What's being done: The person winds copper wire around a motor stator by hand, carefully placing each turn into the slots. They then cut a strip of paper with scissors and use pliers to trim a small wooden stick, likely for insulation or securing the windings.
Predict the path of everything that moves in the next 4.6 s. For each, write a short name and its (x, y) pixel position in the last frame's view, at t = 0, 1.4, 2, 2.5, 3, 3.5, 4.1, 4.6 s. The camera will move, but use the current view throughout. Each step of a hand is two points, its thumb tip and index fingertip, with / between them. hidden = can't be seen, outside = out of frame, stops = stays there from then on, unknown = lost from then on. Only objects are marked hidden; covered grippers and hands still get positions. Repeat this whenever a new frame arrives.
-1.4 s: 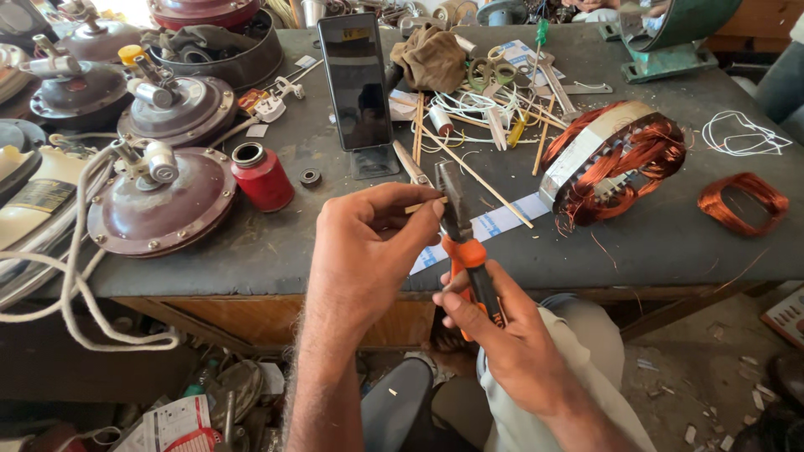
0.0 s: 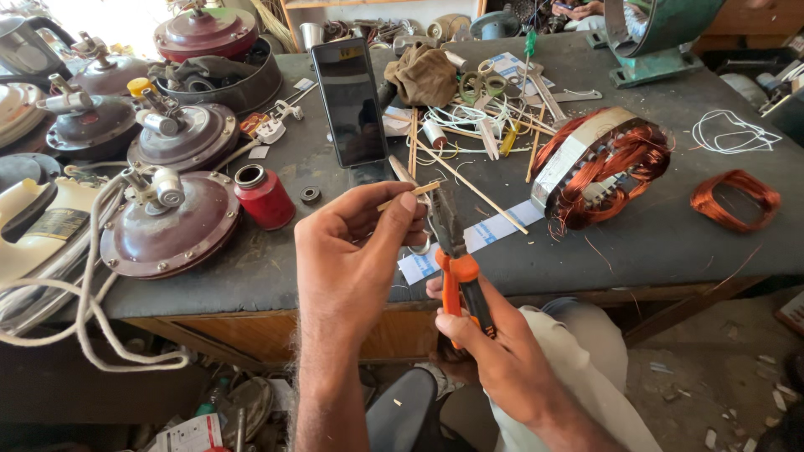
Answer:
orange and black pliers: (459, 265) (461, 269) (437, 283) (443, 270) (456, 263) (458, 262) (459, 261) (468, 262)
short wooden stick: (418, 192) (417, 198) (386, 185) (405, 193) (426, 219) (428, 220) stops
left hand: (406, 198)/(413, 188) (401, 204)/(418, 192) (384, 200)/(385, 161) (391, 203)/(394, 188) (414, 226)/(417, 213) (419, 227)/(422, 214) (426, 232)/(428, 222) (430, 231)/(434, 222)
right hand: (448, 317)/(440, 270) (448, 323)/(440, 266) (446, 338)/(422, 287) (453, 331)/(427, 274) (456, 322)/(437, 264) (456, 321)/(438, 264) (451, 325)/(440, 265) (439, 326)/(440, 287)

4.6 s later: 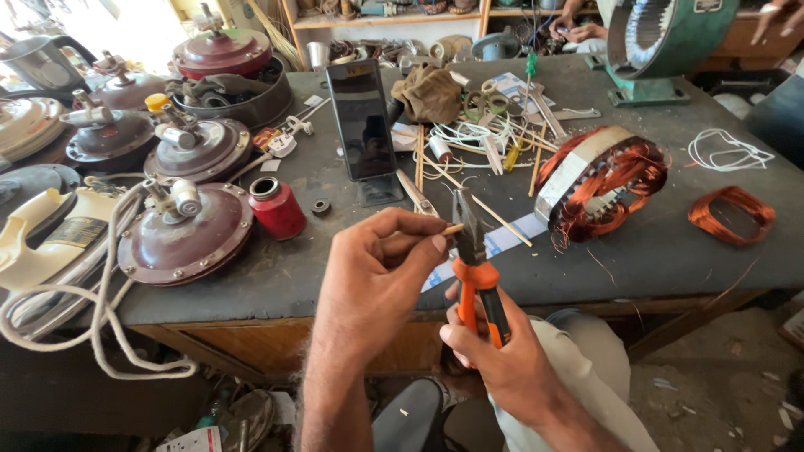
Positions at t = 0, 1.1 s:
orange and black pliers: (476, 271) (448, 284)
short wooden stick: (443, 234) (397, 217)
left hand: (441, 240)/(445, 231) (387, 215)/(398, 203)
right hand: (448, 333)/(448, 296) (447, 321)/(420, 306)

